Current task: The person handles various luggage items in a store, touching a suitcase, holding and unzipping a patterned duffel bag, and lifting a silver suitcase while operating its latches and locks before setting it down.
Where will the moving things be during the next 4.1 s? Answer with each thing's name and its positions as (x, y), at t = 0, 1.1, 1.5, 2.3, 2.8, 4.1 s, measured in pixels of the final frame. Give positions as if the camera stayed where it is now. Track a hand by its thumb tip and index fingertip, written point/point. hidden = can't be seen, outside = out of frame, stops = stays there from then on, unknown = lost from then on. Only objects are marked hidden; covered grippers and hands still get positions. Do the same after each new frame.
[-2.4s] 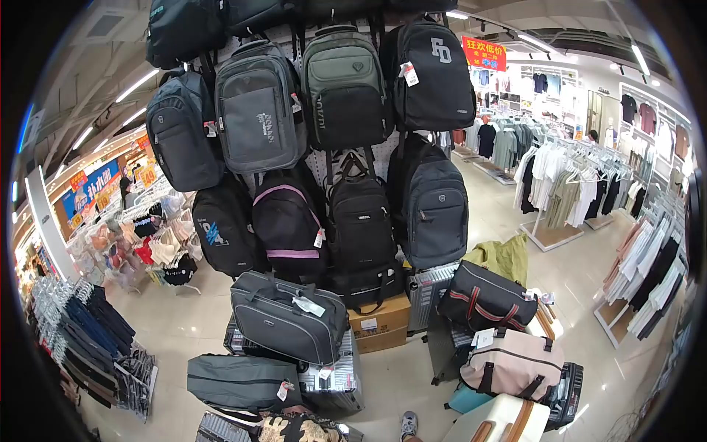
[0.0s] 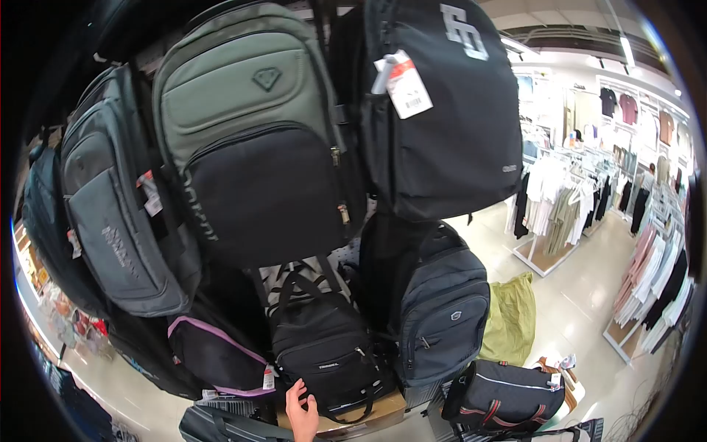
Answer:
left hand: (316, 396)/(305, 378) (410, 370)/(406, 342) (421, 412)/(423, 387) outside outside outside
right hand: outside outside/(517, 441) outside outside outside unknown

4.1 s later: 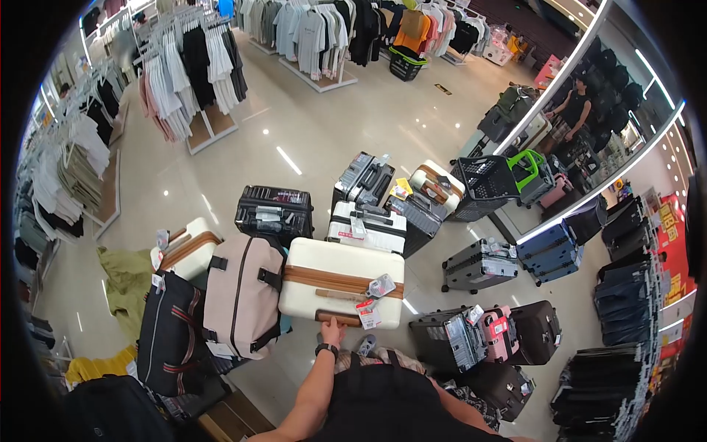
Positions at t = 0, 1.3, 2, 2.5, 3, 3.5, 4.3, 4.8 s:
cream suitcase with brown trim: (342, 283) (338, 287) (362, 281) (359, 288) (353, 293) (360, 292) (369, 310) (360, 325)
left hand: (333, 316)/(333, 319) (329, 322)/(328, 324) (339, 325)/(344, 325) (349, 326)/(354, 328) (348, 331)/(350, 328) (382, 357)/(374, 356) (391, 366)/(385, 363) (381, 414)/(377, 411)
right hand: (418, 371)/(418, 371) (437, 309)/(437, 309) (432, 304)/(428, 305) (436, 301)/(432, 303) (435, 284)/(432, 282) (348, 319)/(340, 319) (362, 331)/(357, 339) (360, 329)/(358, 336)

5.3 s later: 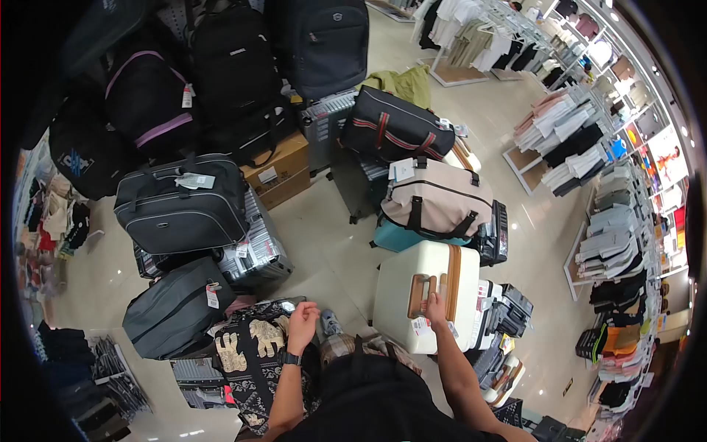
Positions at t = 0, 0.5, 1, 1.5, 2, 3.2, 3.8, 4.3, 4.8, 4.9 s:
cream suitcase with brown trim: (429, 296) (432, 295) (440, 281) (442, 275) (433, 262) (428, 266) (439, 261) (434, 254) stops
left hand: (314, 310)/(315, 305) (302, 312)/(303, 305) (304, 294)/(303, 289) (335, 289)/(332, 283) (324, 320)/(318, 315) (312, 357)/(308, 354) (312, 347)/(302, 353) (315, 336)/(307, 348) (328, 338)/(317, 353) (330, 344)/(317, 356)
right hand: (431, 292)/(425, 291) (419, 302)/(425, 296) (416, 295)/(424, 292) (419, 293)/(422, 292) (418, 284)/(422, 286) (417, 302)/(418, 303) (419, 286)/(422, 289) (414, 251)/(418, 254) (403, 237)/(407, 241) (401, 235)/(406, 238)

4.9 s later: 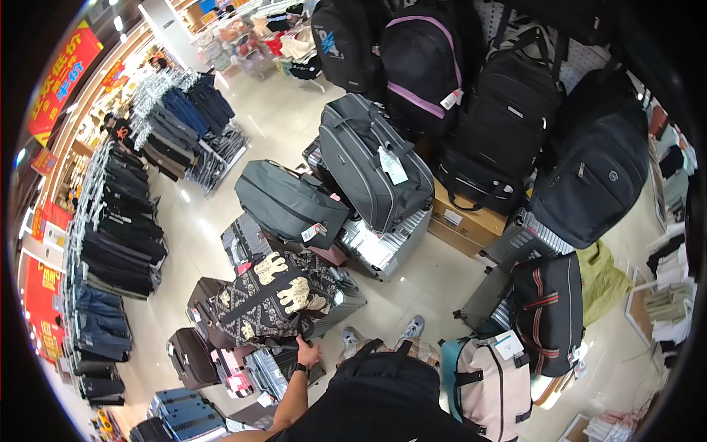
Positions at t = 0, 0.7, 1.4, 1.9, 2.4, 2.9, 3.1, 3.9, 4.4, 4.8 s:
black elephant-patterned duffel bag: (272, 298) (265, 300) (263, 300) (260, 301) (266, 302) (255, 303) stops
left hand: (317, 345)/(303, 336) (240, 336)/(234, 330) (254, 304)/(239, 292) (257, 306)/(243, 294) (259, 309)/(245, 297) (260, 308)/(245, 297) (266, 310)/(252, 302) (263, 311)/(250, 301) (270, 313)/(249, 299) (255, 313)/(245, 303)
right hand: (446, 372)/(444, 377) (441, 350)/(441, 355) (418, 348)/(419, 352) (348, 280)/(351, 282) (253, 260)/(268, 260) (236, 294)/(236, 279) (252, 307)/(251, 292) (252, 296)/(249, 291) (253, 318)/(249, 305) (257, 304)/(258, 294)

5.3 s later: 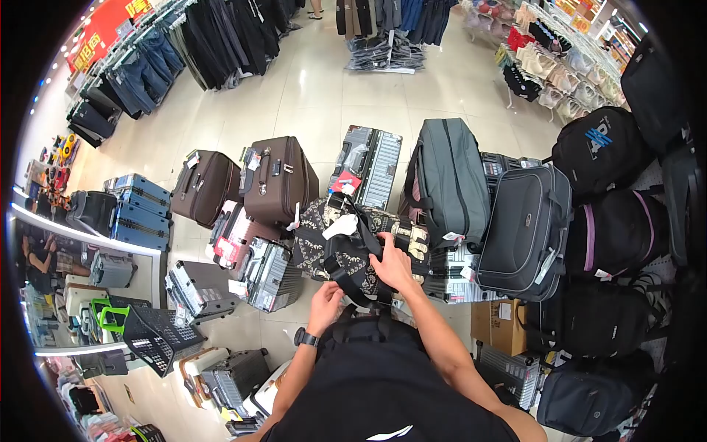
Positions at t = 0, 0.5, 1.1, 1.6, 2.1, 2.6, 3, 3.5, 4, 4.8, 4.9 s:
black elephant-patterned duffel bag: (360, 249) (359, 250) (358, 242) (359, 242) (358, 241) (351, 239) (340, 241) (341, 242) (351, 234) (366, 244) (368, 244)
left hand: (340, 290)/(340, 285) (352, 258)/(359, 258) (335, 272)/(344, 254) (347, 276)/(353, 260) (359, 282)/(359, 272) (338, 285)/(347, 275) (344, 298)/(350, 266) (321, 282)/(347, 245) (326, 245)/(338, 242) (349, 199)/(349, 189) (354, 195)/(357, 180)
right hand: (372, 256)/(383, 237) (366, 264)/(369, 265) (373, 237)/(378, 232) (374, 236)/(382, 229) (354, 276)/(354, 263) (370, 278)/(379, 265) (355, 290)/(365, 262) (352, 291)/(359, 263) (364, 272)/(371, 257) (363, 293)/(369, 272) (367, 295)/(371, 273)

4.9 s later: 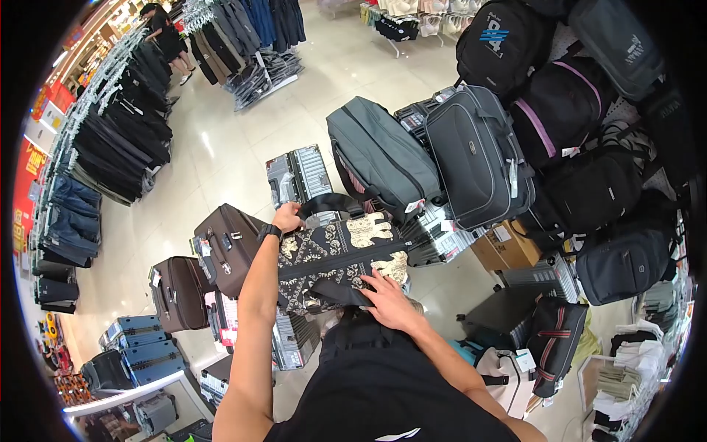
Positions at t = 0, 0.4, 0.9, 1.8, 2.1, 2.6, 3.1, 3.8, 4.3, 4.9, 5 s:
black elephant-patterned duffel bag: (341, 262) (343, 261) (355, 256) (346, 258) (334, 270) (319, 277) (320, 283) (337, 279) (365, 269) (372, 263) (375, 263)
left hand: (304, 226)/(298, 209) (306, 196)/(293, 173) (310, 228)/(306, 218) (322, 221)/(327, 199) (331, 254)/(336, 226) (337, 277)/(332, 251) (335, 286)/(327, 264) (320, 254)/(312, 236) (330, 259)/(323, 232) (338, 284)/(332, 258) (340, 292)/(334, 268)
right hand: (368, 308)/(359, 288) (378, 301)/(367, 286) (389, 295)/(375, 283) (356, 291)/(348, 274) (345, 280)/(337, 261) (336, 272)/(332, 253) (341, 275)/(335, 254) (407, 302)/(410, 290) (395, 309)/(396, 295) (411, 261)/(414, 253) (415, 246)/(418, 239)

